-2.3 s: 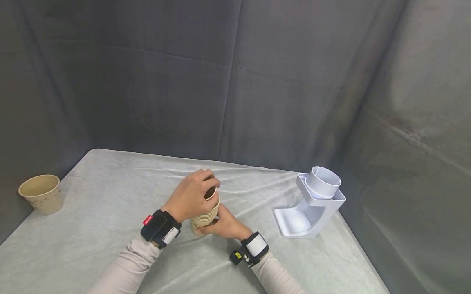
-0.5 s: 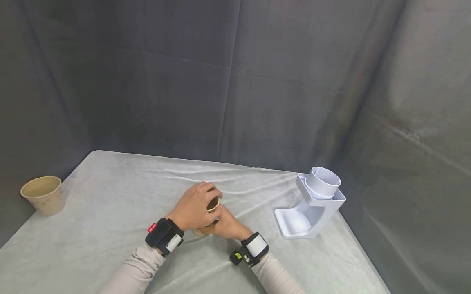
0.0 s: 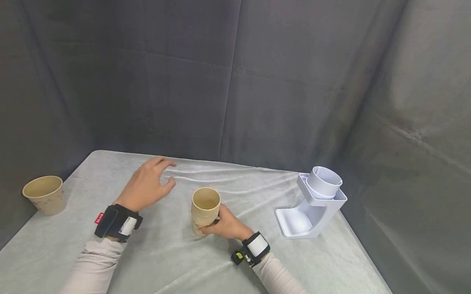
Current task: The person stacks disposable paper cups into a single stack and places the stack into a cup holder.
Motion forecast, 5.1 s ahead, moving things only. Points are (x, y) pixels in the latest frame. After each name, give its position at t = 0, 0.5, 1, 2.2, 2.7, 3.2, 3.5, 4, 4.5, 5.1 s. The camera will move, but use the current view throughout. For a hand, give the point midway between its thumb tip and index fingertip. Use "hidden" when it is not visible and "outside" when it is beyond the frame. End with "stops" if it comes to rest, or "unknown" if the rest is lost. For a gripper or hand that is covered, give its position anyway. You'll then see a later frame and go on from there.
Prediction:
brown paper cup: (46, 195) (46, 195) (46, 195) (55, 194) (56, 192) (68, 183) (85, 176) (110, 175) (143, 177) (171, 174)
left hand: (178, 170) (116, 165) (82, 173) (72, 183) (73, 179) (85, 169) (101, 163) (124, 161) (155, 167) (183, 165)

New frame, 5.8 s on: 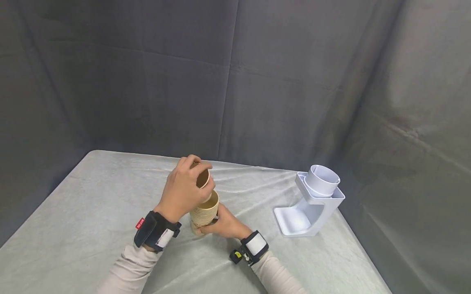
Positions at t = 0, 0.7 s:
brown paper cup: (203, 182) (212, 194)
left hand: (214, 172) (221, 185)

